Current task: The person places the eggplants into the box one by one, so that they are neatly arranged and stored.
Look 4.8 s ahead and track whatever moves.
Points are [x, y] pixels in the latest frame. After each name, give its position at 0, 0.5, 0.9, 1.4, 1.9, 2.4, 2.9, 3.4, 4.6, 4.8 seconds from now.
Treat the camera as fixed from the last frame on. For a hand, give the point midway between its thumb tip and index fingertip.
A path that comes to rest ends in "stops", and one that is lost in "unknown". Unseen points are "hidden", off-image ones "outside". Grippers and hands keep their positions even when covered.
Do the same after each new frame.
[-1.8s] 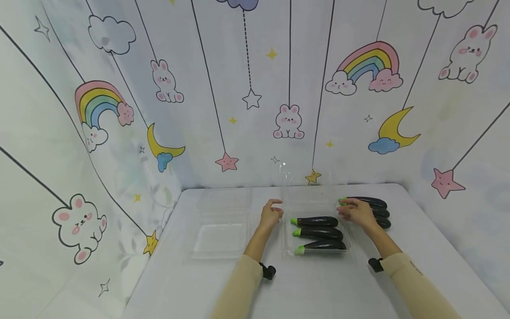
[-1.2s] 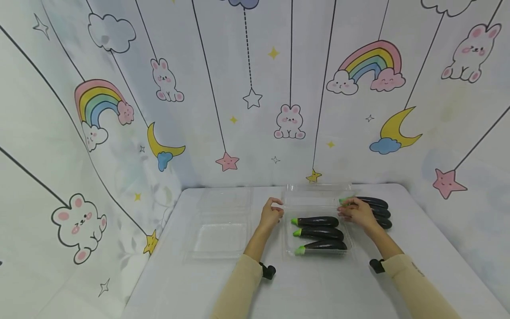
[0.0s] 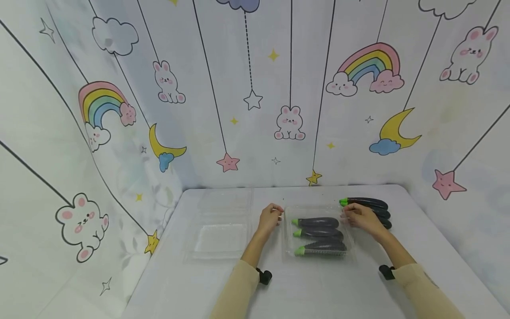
clear plastic clamshell box: [316, 231] [317, 232] [317, 231] [317, 231] [318, 231] [318, 231] [318, 232] [317, 227] [315, 212] [316, 212]
left hand: [284, 212] [282, 219] [283, 229] [286, 241] [289, 249] [289, 250] [289, 250] [290, 246] [289, 225] [284, 225]
right hand: [346, 212] [352, 218] [356, 230] [360, 243] [357, 252] [357, 253] [357, 254] [357, 246] [353, 227] [359, 222]

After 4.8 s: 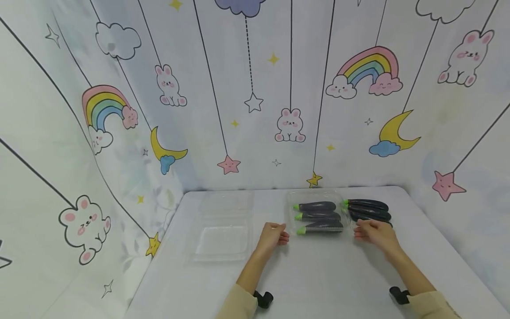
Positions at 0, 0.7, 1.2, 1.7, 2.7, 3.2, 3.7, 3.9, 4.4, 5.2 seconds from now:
clear plastic clamshell box: [222, 233] [222, 233] [222, 233] [222, 233] [227, 232] [234, 233] [239, 233] stops
dark eggplant with green stem: [371, 219] [368, 219] [369, 219] [368, 219] [369, 217] [370, 207] [359, 200] [351, 199] [321, 200] [281, 208]
left hand: [285, 227] [257, 226] [207, 227] [186, 236] [193, 238] [201, 239] [205, 239] stops
right hand: [360, 223] [374, 220] [376, 223] [376, 223] [381, 223] [380, 214] [371, 207] [362, 205] [333, 204] [292, 211]

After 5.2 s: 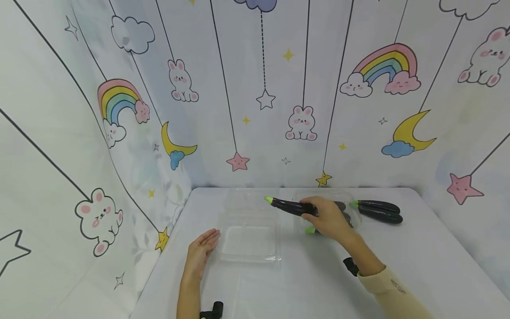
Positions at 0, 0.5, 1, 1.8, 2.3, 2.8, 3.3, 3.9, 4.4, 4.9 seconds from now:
dark eggplant with green stem: [292, 206] [278, 213] [263, 216] [252, 227] stops
right hand: [303, 210] [288, 216] [274, 219] [262, 227] [260, 228] [261, 229] [259, 225] [269, 217] [288, 208] [310, 203]

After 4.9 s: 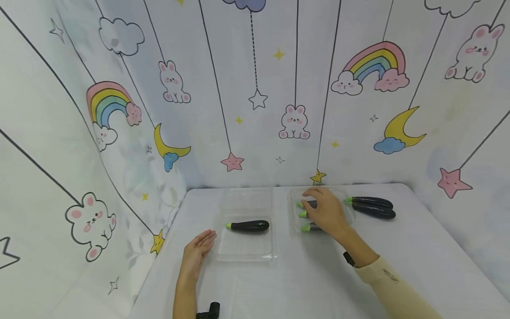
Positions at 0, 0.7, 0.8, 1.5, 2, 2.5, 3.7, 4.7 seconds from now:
dark eggplant with green stem: [374, 210] [374, 210] [374, 210] [374, 210] [368, 209] [369, 209] [363, 194] [348, 191]
right hand: [304, 201] [337, 196] [341, 196] [365, 200] [376, 208] [382, 210] [377, 196] [363, 194]

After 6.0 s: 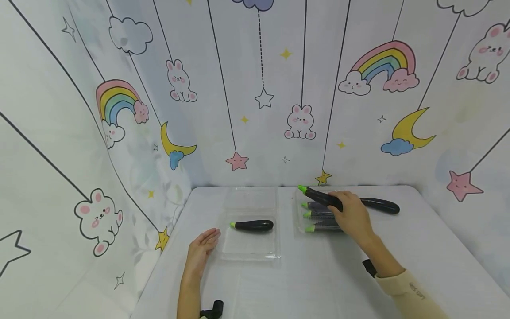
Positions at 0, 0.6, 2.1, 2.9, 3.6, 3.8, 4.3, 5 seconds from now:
dark eggplant with green stem: [321, 198] [304, 203] [263, 218] [249, 229] [250, 234] [250, 234] [251, 235] [254, 236]
right hand: [332, 201] [313, 206] [273, 222] [258, 231] [259, 235] [258, 236] [260, 236] [266, 227]

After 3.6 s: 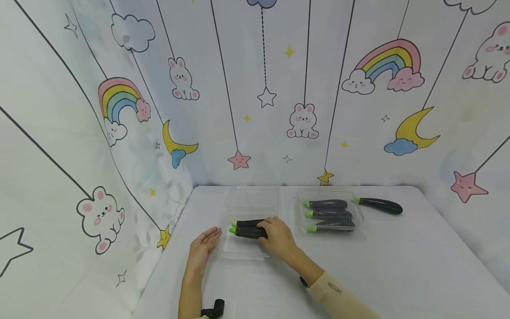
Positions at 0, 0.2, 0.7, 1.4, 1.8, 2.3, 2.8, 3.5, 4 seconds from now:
right hand: [260, 234] [260, 235] [262, 236] [268, 226] [281, 216] [294, 210] [305, 207] [324, 200] [340, 195]

